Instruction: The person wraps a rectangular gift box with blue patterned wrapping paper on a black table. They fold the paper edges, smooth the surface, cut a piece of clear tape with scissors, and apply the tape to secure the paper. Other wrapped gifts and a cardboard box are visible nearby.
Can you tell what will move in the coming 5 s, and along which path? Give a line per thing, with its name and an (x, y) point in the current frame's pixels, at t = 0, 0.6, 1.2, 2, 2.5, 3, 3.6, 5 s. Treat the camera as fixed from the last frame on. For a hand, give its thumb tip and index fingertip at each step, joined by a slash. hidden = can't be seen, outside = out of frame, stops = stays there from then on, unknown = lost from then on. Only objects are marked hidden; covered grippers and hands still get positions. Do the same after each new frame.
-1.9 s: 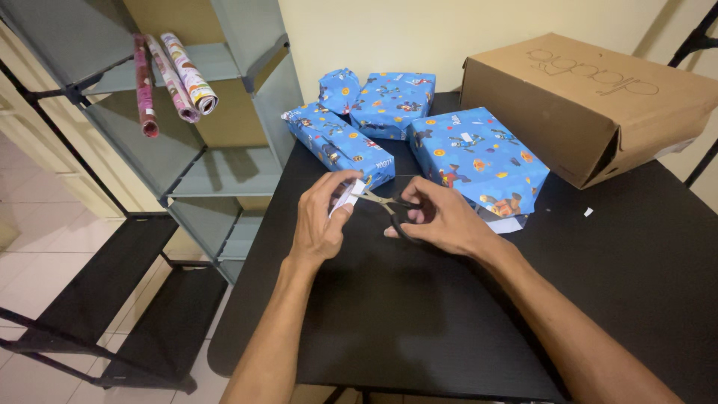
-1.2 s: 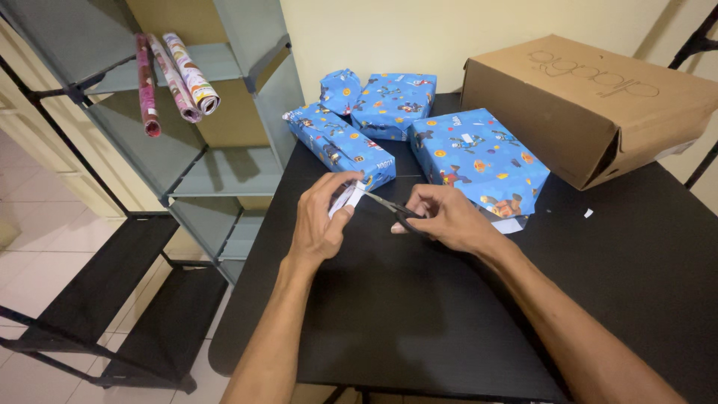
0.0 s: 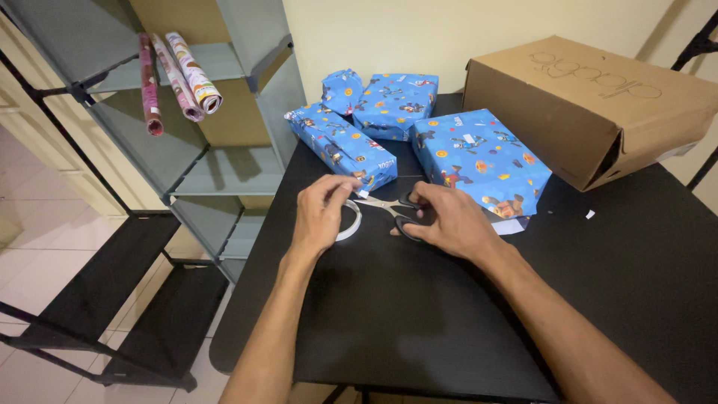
black-handled scissors: (389, 206) (391, 214) (389, 222) (398, 225) stops
small piece of tape: (362, 193) (358, 189) (363, 178) (463, 177) hidden hidden hidden hidden
left hand: (349, 183)/(357, 180) (356, 185)/(354, 183) (353, 185)/(362, 174) (417, 201)/(414, 161) (498, 222)/(547, 179) (522, 219)/(566, 192) (540, 215)/(580, 186) (535, 210)/(570, 182)
right hand: (407, 229)/(418, 203) (407, 234)/(417, 208) (404, 228)/(416, 212) (474, 174)/(476, 166) (571, 193)/(566, 191) (547, 196)/(560, 181) (550, 198)/(556, 179) (552, 200)/(562, 191)

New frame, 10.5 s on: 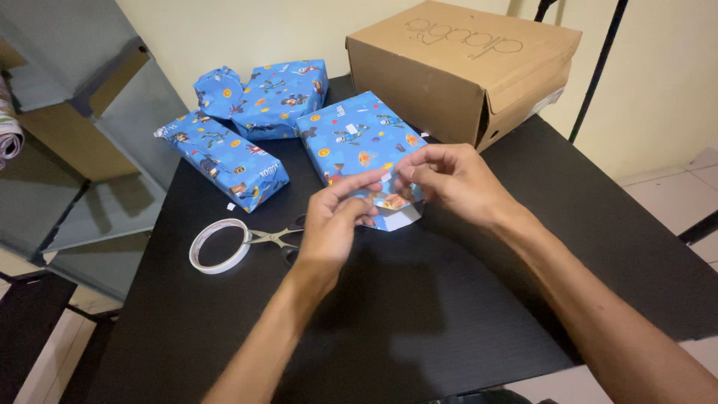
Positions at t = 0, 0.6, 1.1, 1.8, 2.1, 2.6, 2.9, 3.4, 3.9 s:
small piece of tape: (387, 177) (402, 177) (414, 159) (399, 191) (398, 193) (397, 196) (398, 196) hidden hidden
left hand: (368, 206)/(382, 178) (381, 210)/(397, 170) (391, 211)/(366, 146) (388, 198)/(396, 202) (387, 192)/(398, 198) (388, 195)/(398, 200) (396, 198)/(398, 200) stops
right hand: (411, 174)/(400, 176) (407, 176)/(406, 183) (414, 156)/(416, 163) (412, 189)/(411, 193) (413, 190)/(412, 195) (413, 192)/(411, 197) (411, 192)/(410, 198) (403, 181)/(415, 191) (405, 183)/(432, 200)

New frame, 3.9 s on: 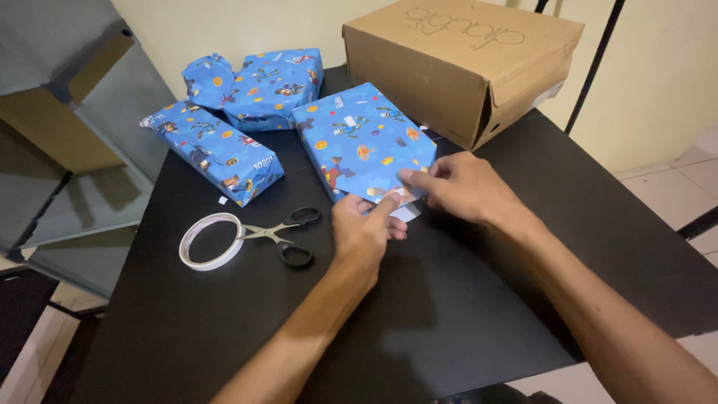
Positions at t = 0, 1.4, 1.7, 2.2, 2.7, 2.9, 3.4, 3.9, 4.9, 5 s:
left hand: (397, 194)/(395, 194) (390, 191)/(390, 189) (389, 187)/(392, 190) (393, 186)/(392, 190) (389, 191)/(391, 193) (378, 193)/(383, 194) (377, 191)/(385, 196) (377, 192)/(388, 195) (382, 193)/(392, 198) (383, 192)/(391, 197)
right hand: (406, 176)/(432, 195) (396, 185)/(422, 161) (400, 182)/(423, 159) (402, 182)/(411, 176) (406, 166)/(432, 130) (399, 185)/(405, 169) (395, 196)/(396, 189) stops

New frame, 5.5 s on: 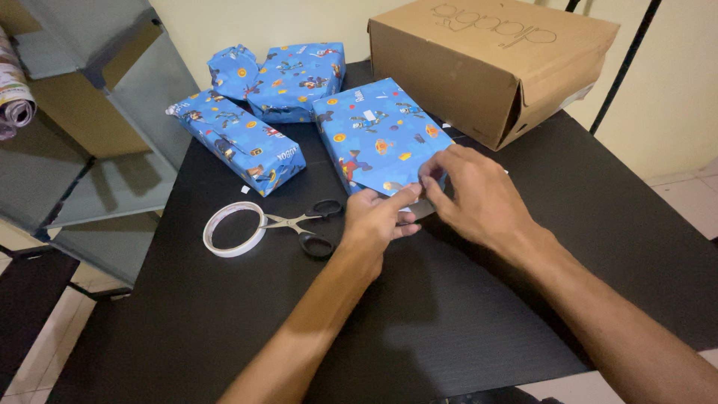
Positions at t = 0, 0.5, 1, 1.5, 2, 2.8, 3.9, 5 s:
right hand: (428, 183)/(429, 177) (429, 172)/(459, 143) (421, 179)/(452, 140) (420, 183)/(449, 141) (415, 187)/(443, 139) (417, 182)/(440, 140) (417, 188)/(441, 140) (420, 173)/(435, 143)

